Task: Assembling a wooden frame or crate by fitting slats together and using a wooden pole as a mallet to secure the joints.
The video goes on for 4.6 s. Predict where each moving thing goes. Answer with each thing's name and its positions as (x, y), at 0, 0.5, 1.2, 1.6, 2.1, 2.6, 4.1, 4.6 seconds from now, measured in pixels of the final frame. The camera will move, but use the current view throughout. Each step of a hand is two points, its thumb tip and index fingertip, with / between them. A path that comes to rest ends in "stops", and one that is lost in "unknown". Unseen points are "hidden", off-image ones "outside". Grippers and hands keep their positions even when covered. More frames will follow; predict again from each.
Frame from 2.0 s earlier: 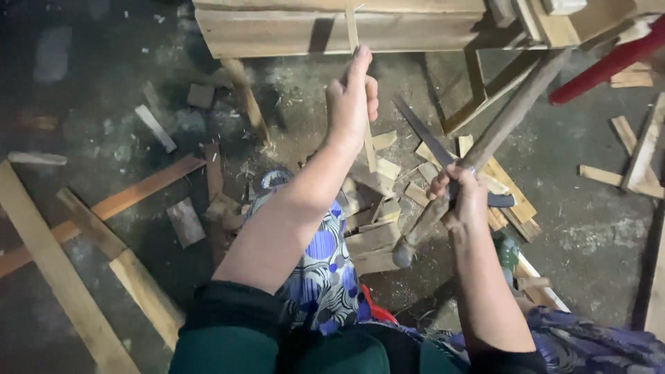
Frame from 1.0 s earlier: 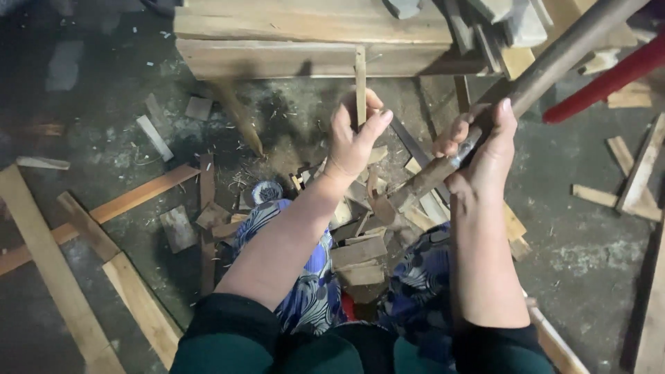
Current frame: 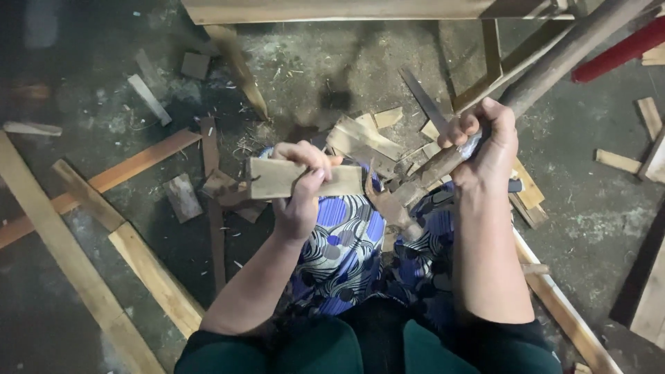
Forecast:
long-handled claw hammer: (501, 112) (498, 120) (507, 134) (508, 171) (504, 165) (499, 139) (503, 181) (549, 169)
short wooden slat: (308, 179) (308, 182) (309, 185) (306, 151) (319, 135) (312, 117) (350, 118) (341, 120)
left hand: (320, 168)/(310, 168) (321, 172)/(310, 181) (317, 168)/(302, 177) (312, 137)/(305, 138) (323, 109)/(320, 115) (320, 96)/(312, 91) (344, 90)/(354, 99) (340, 64)/(350, 87)
right hand: (490, 101)/(483, 120) (494, 110)/(489, 124) (502, 125)/(496, 136) (481, 175)/(487, 174) (470, 169)/(476, 173) (405, 188)/(419, 178) (423, 195)/(437, 190) (532, 166)/(530, 182)

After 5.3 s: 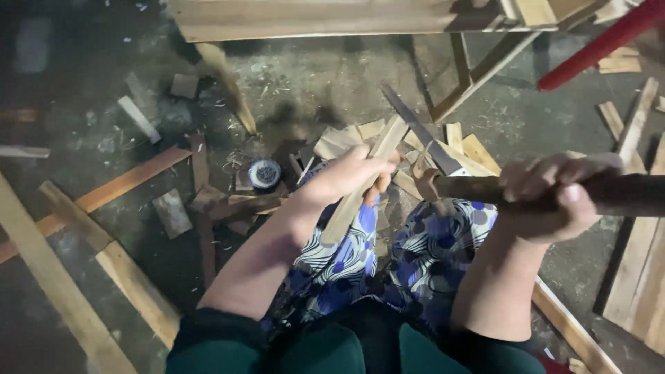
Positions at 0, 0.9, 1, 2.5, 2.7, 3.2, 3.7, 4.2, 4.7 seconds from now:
long-handled claw hammer: (551, 193) (547, 200) (548, 198) (532, 128) (525, 131) (511, 147) (519, 148) (525, 148) (496, 166)
short wooden slat: (364, 180) (365, 212) (365, 213) (368, 215) (368, 218) (371, 226) (368, 227) stops
left hand: (391, 170)/(393, 178) (398, 163)/(381, 209) (400, 164)/(383, 209) (395, 165)/(401, 198) (395, 168)/(401, 198) (397, 171)/(404, 201) stops
right hand: (560, 186)/(562, 184) (511, 192)/(530, 188) (506, 190)/(525, 186) (502, 121)/(507, 128) (491, 127)/(504, 125) (468, 145)/(484, 146) (485, 141)/(495, 142) (477, 147)/(493, 146) (443, 171)/(458, 168)

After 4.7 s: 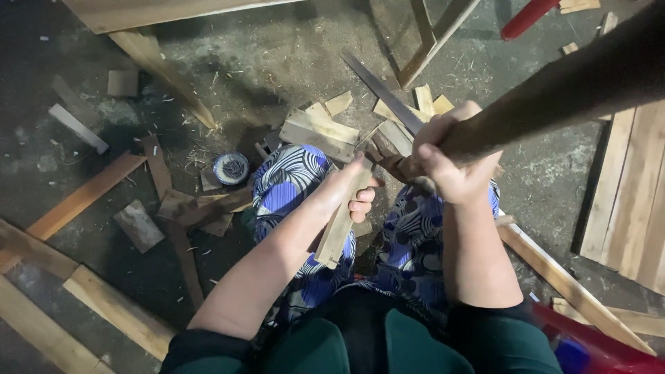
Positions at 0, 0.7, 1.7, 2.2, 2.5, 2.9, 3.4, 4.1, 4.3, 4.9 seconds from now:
long-handled claw hammer: (468, 137) (454, 130) (543, 287) (535, 279) (532, 276) (528, 272) (519, 220) (501, 207) (502, 210) (493, 212)
short wooden slat: (344, 215) (340, 209) (347, 185) (354, 186) (351, 180) (343, 132) (319, 98) (322, 166) (317, 165) (311, 164)
left hand: (360, 150)/(378, 183) (364, 154)/(372, 183) (355, 152)/(369, 148) (365, 158)/(375, 154) (361, 147)/(372, 144) (346, 100)/(365, 93) (345, 105)/(327, 106) (302, 151)/(308, 167) (304, 152)/(304, 163) (285, 150)/(290, 156)
right hand: (412, 150)/(428, 144) (401, 143)/(406, 153) (641, 343)/(618, 316) unknown

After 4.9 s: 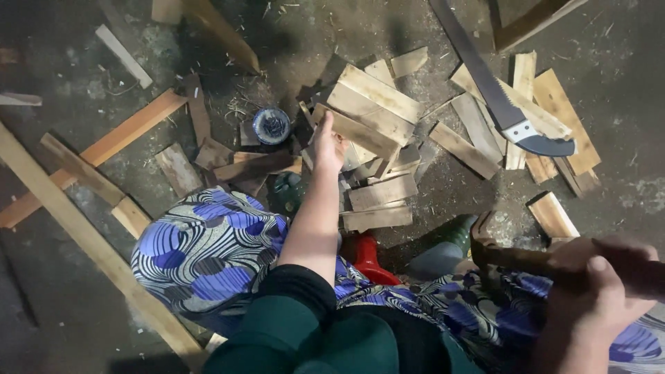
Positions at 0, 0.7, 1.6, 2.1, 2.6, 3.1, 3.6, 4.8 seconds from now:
long-handled claw hammer: (577, 270) (582, 268) (565, 264) (572, 264) (589, 269) (542, 233) (472, 159) (452, 129)
short wooden slat: (355, 132) (359, 131) (359, 128) (357, 127) (354, 124) (352, 127) (341, 111) (350, 122)
left hand: (329, 112)/(334, 118) (337, 111)/(339, 120) (338, 108)/(344, 118) (364, 126)/(360, 129) (361, 122)/(354, 126) (361, 122)/(348, 126) (343, 99)/(338, 107) (351, 113)/(342, 120)
right hand: (592, 262)/(603, 249) (576, 256)/(590, 247) (570, 255)/(585, 243) (568, 256)/(585, 247) (550, 250)/(562, 240) (504, 211)/(513, 208) (439, 164)/(445, 166) (392, 140)/(391, 136)

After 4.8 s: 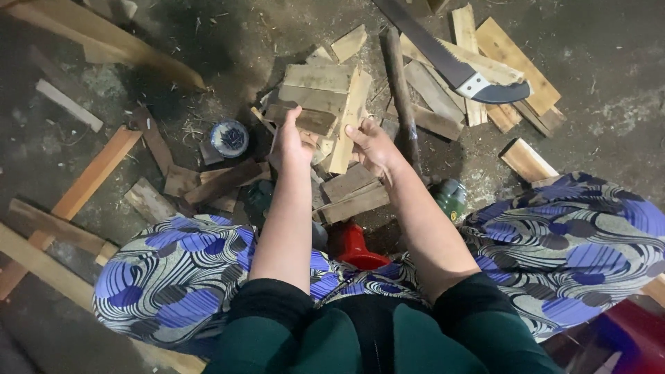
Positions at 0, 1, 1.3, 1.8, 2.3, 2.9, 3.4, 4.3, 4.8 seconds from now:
short wooden slat: (301, 117) (307, 115) (308, 116) (310, 119) (310, 121) (316, 127) (325, 124) (325, 111) (323, 109)
small wooden crate frame: (322, 96) (329, 95) (330, 94) (330, 95) (330, 96) (326, 102) (337, 101) (337, 95) (336, 95)
left hand: (298, 109)/(294, 118) (298, 99)/(314, 111) (300, 99)/(314, 111) (304, 107)/(312, 117) (304, 110)/(309, 121) (321, 112)/(310, 123) (329, 115)/(322, 121) (333, 107)/(328, 114) (329, 105)/(326, 111)
right hand: (343, 126)/(343, 122) (352, 127)/(350, 119) (352, 127)/(349, 121) (354, 128)/(351, 121) (355, 130)/(352, 122) (371, 126)/(365, 114) (375, 123)/(385, 116) stops

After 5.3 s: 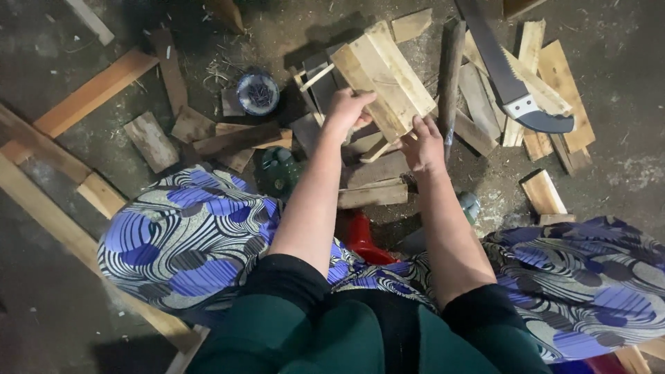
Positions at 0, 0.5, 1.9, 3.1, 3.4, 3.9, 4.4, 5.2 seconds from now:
short wooden slat: (368, 93) (352, 87) (347, 92) (344, 92) (341, 90) (362, 125) (362, 80) (351, 94)
left hand: (377, 96)/(365, 100) (361, 83)/(348, 84) (353, 89)/(345, 89) (351, 89)/(337, 91) (346, 89)/(334, 86) (356, 129)/(354, 127) (306, 63)/(313, 58) (329, 54)/(320, 48)
right hand: (415, 115)/(421, 110) (412, 109)/(432, 107) (400, 112)/(419, 106) (392, 141)/(392, 132) (408, 131)/(407, 124) (395, 121)/(399, 114) (391, 120)/(391, 121) (373, 126)/(377, 126)

